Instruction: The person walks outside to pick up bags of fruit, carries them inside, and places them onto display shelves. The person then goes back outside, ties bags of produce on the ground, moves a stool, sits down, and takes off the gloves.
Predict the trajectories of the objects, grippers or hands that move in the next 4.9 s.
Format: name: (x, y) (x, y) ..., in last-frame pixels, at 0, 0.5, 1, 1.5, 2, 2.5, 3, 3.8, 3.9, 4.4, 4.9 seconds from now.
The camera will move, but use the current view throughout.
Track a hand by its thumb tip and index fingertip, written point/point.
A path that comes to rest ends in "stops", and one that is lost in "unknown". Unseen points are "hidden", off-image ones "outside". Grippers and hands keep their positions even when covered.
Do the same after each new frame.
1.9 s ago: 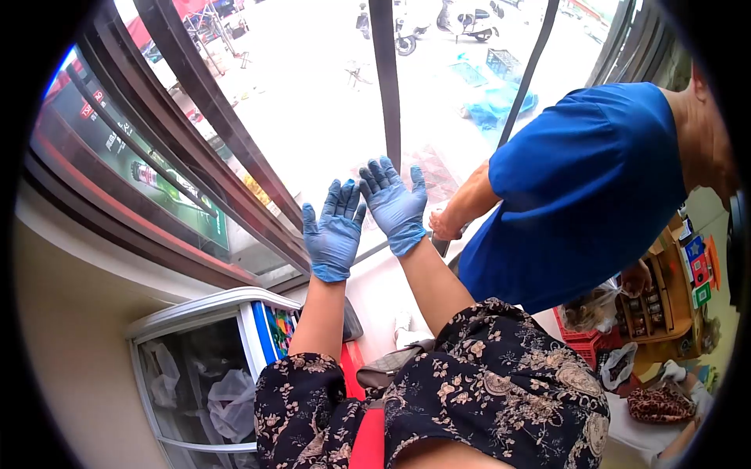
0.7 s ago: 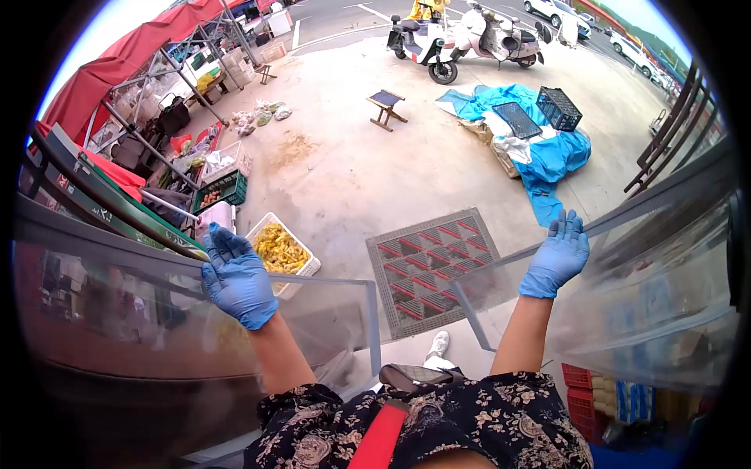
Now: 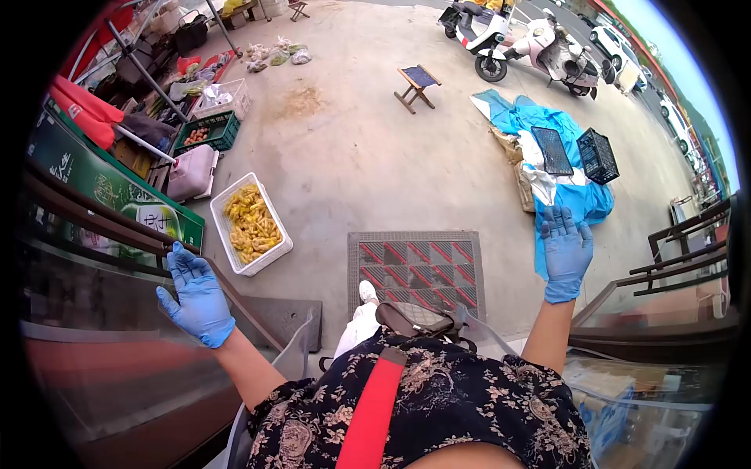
left hand: (159, 290)/(171, 251) (312, 91)/(333, 85) (322, 58)/(331, 53) (311, 10)/(318, 7) (315, 3)/(318, 2) (294, 3)/(297, 2) (283, 4)/(285, 3) (271, 24)/(271, 23) (270, 28)/(271, 27) (270, 43)/(271, 42) (283, 41)/(280, 44)
right hand: (583, 224)/(565, 207) (455, 93)/(436, 91) (393, 16)/(379, 20) outside/(375, 1) outside outside outside (282, 17)/(283, 20) (284, 25)/(285, 27) (294, 45)/(294, 46) (284, 31)/(285, 32)

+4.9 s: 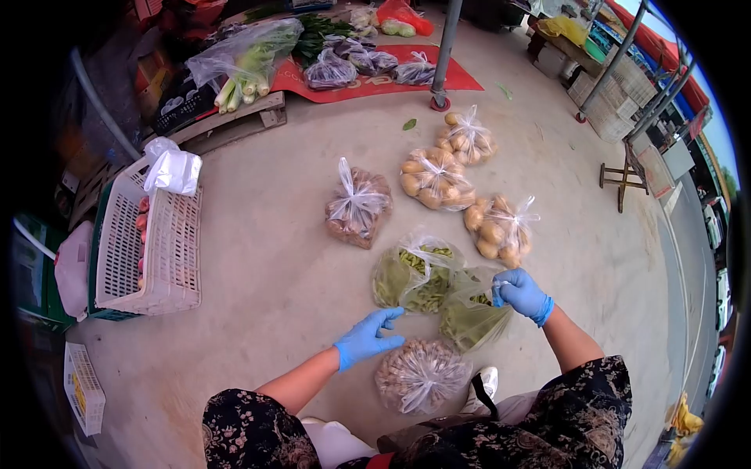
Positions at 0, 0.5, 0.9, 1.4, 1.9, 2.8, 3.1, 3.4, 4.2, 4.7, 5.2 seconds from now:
clear bag of green bean pods: (474, 311) (319, 307) (305, 307) (305, 307) (312, 300) (325, 297) (326, 295) (308, 297) (274, 320) (267, 332) (271, 335)
clear bag of peanuts: (422, 375) (422, 375) (422, 375) (422, 375) (422, 375) (417, 375) (420, 377) (422, 376) (323, 278) stops
single peanut: hidden (287, 429) (287, 429) (292, 425) (289, 324) (316, 298) hidden hidden hidden (267, 326) (267, 326)
left hand: (401, 339)/(397, 309) (315, 335)/(292, 302) (238, 409)/(228, 402) (291, 428)/(285, 423) (288, 328)/(287, 317) (308, 312)/(313, 300) (318, 301)/(319, 293) (266, 282)/(269, 281) (237, 312)/(235, 299) (214, 329)/(219, 315) (219, 330)/(228, 320)
right hand: (499, 289)/(498, 301) (314, 269)/(311, 281) (358, 288)/(357, 274) (337, 306)/(334, 289) (321, 300)/(324, 297) (429, 379)/(415, 369) (426, 384)/(422, 381) (431, 388)/(429, 386) (318, 280)/(312, 273) (313, 341)/(312, 339) (295, 322)/(292, 316)

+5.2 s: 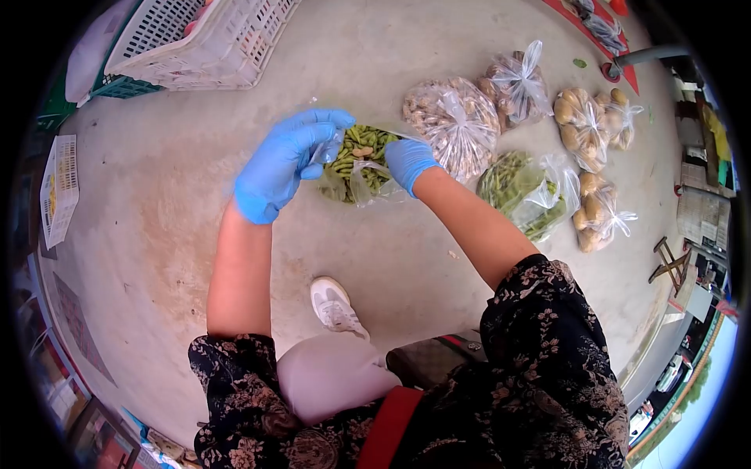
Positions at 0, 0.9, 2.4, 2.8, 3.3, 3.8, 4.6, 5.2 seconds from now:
clear bag of green bean pods: (357, 164) (342, 138) stops
single peanut: (363, 151) (396, 152) (474, 138) hidden hidden hidden hidden hidden
left hand: (330, 128)/(349, 119) (336, 118)/(337, 99) (464, 135)/(462, 131) (462, 140)/(464, 135) (471, 143)/(470, 135) (473, 150)/(469, 144) unknown
right hand: (394, 162)/(391, 153) (393, 157)/(392, 151) (470, 143)/(467, 139) (469, 144)/(468, 140) (476, 143)/(475, 133) (482, 155)/(472, 146) unknown

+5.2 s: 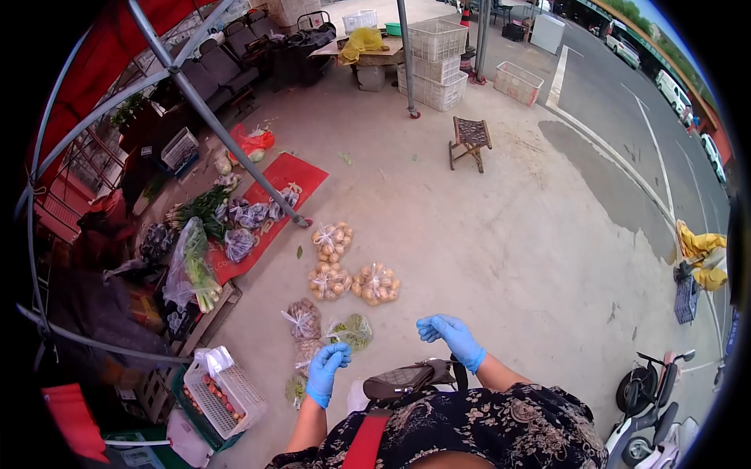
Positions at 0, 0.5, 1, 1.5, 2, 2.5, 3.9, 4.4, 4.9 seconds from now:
red plastic bag: (251, 140) (251, 140) (251, 140) (251, 140) (251, 140) (251, 140) (251, 140) (253, 138) (276, 160)
left hand: (338, 354)/(343, 346) (343, 231)/(347, 229) (360, 89)/(364, 87) (336, 99)/(337, 99) (291, 67)/(291, 68) (278, 71)/(279, 72) (235, 119)/(239, 121) (250, 126)/(250, 126) (272, 132)/(270, 131)
right hand: (435, 317)/(421, 323) (473, 177)/(463, 186) (453, 95)/(446, 102) (374, 54)/(371, 58) (337, 44)/(336, 48) (291, 46)/(291, 49) (234, 116)/(235, 118) (246, 108)/(247, 111) (252, 127)/(253, 127)

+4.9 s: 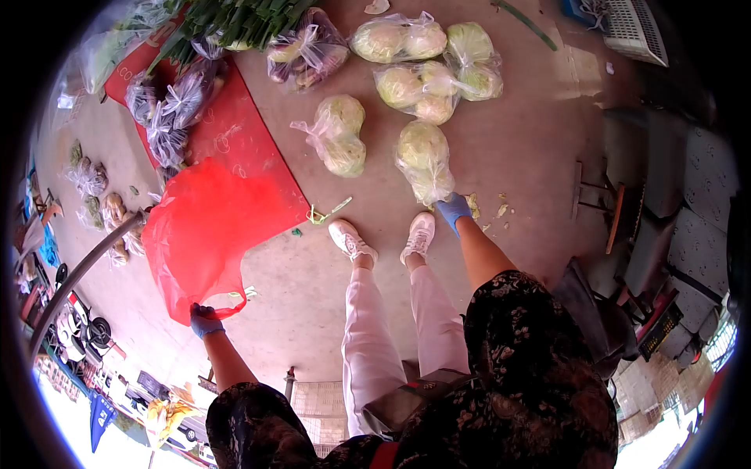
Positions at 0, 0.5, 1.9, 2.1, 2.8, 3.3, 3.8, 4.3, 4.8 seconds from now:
red plastic bag: (211, 234) (173, 197) stops
clear bag of cabbages: (339, 135) (339, 135) (296, 362) (284, 378) (228, 396) (195, 369) (169, 319) (160, 281) (159, 279)
clear bag of cabbages: (425, 162) (427, 159) (329, 299) (295, 324) (211, 349) (181, 323) (173, 266) (170, 262) (164, 251)
left hand: (191, 304)/(195, 305) (318, 180)/(305, 182) (278, 398)/(286, 393) (269, 414)/(278, 410) (217, 421)/(223, 419) (181, 389)/(186, 385) (156, 336)/(161, 335) (151, 297)/(153, 295) (166, 336)/(167, 333)
right hand: (436, 199)/(445, 196) (426, 194)/(433, 194) (316, 380)/(323, 378) (275, 406)/(284, 406) (188, 407)/(193, 404) (155, 371)/(159, 368) (149, 303)/(151, 302) (149, 303)/(153, 302) (135, 316)/(139, 312)

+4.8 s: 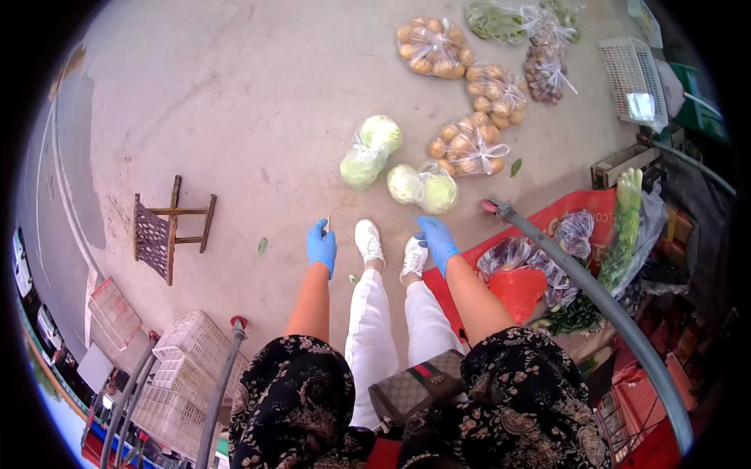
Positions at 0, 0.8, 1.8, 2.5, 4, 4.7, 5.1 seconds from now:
wooden folding stool with brown woven seat: (168, 232) (168, 232) (150, 265) (295, 322) (457, 402) (511, 422) hidden
left hand: (330, 233)/(324, 222) (221, 342)/(223, 334) (157, 328)/(151, 322) (268, 362)/(276, 359) (437, 432)/(447, 428) (515, 405)/(525, 397) (531, 363)/(541, 355)
right hand: (422, 220)/(419, 219) (187, 259)/(194, 246) (154, 287)/(161, 274) (339, 396)/(345, 381) (455, 386)/(447, 386) (513, 381)/(509, 377) (526, 357)/(523, 355)

